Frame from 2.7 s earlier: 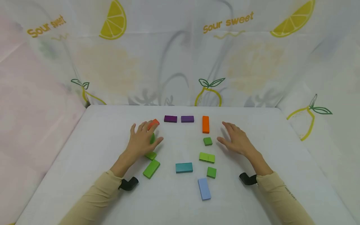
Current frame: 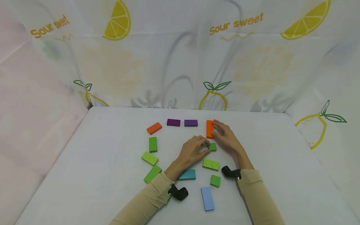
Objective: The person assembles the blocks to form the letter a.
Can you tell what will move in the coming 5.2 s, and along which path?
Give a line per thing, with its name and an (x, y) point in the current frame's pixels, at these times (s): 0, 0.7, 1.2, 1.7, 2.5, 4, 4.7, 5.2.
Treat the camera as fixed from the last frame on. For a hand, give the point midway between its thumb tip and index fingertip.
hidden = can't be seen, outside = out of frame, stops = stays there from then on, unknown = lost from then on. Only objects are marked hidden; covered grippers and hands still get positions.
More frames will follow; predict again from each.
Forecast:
left hand: (207, 149) (206, 148) (204, 147) (203, 146) (203, 146) (203, 145) (200, 141) (195, 127)
right hand: (209, 128) (209, 128) (208, 129) (206, 130) (206, 131) (206, 133) stops

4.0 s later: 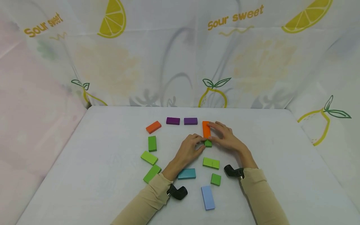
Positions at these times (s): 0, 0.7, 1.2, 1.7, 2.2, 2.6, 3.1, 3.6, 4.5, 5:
left hand: (203, 144) (200, 139) (194, 125) (194, 120) (192, 122) (191, 122) (190, 122) (190, 122) (193, 123) (193, 124)

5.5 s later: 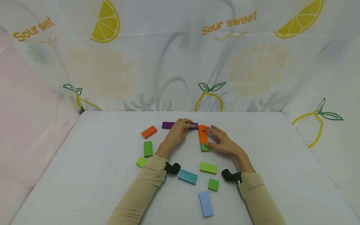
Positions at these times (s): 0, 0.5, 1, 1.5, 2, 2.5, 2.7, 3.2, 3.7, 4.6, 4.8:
dark purple block: (168, 125) (168, 125) (168, 125) (168, 125) (168, 125) (169, 126) (169, 126) (172, 127) (174, 127) stops
left hand: (189, 128) (189, 128) (190, 128) (189, 123) (170, 121) (168, 124) (168, 125) (170, 126) (172, 127) stops

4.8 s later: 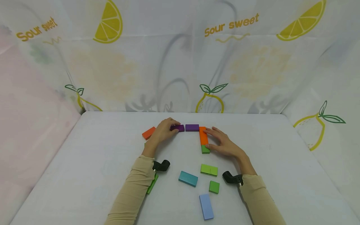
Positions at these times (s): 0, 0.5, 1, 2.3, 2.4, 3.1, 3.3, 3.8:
left hand: (176, 127) (176, 128) (176, 128) (177, 128) (177, 128) (177, 127) (176, 126) (168, 125)

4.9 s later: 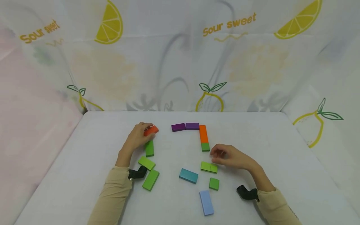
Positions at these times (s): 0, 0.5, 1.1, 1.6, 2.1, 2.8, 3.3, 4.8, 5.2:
short red-orange block: (151, 131) (151, 130) (151, 131) (151, 131) (151, 131) (153, 132) (155, 133) (163, 137) (163, 137)
lime green block with center line: (209, 167) (209, 167) (209, 167) (209, 167) (209, 167) (209, 166) (207, 164) (198, 153) (195, 150)
left hand: (150, 130) (150, 130) (150, 130) (150, 130) (151, 131) (152, 132) (154, 134) (161, 136) (161, 136)
right hand: (209, 159) (206, 166) (204, 169) (204, 169) (204, 169) (203, 168) (202, 165) (194, 155) (191, 153)

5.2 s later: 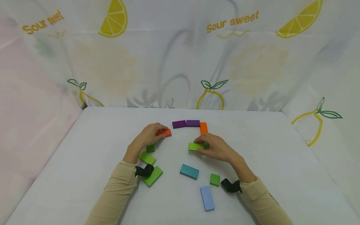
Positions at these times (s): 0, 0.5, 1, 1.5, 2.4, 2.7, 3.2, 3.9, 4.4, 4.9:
short red-orange block: (164, 133) (164, 133) (164, 133) (164, 134) (164, 133) (164, 134) (165, 136) (168, 140) (173, 142) (176, 144)
left hand: (162, 133) (162, 133) (162, 133) (162, 133) (163, 134) (163, 135) (165, 136) (167, 141) (173, 144) (176, 146)
right hand: (193, 149) (192, 148) (191, 146) (191, 146) (205, 141) (208, 147) (209, 149) stops

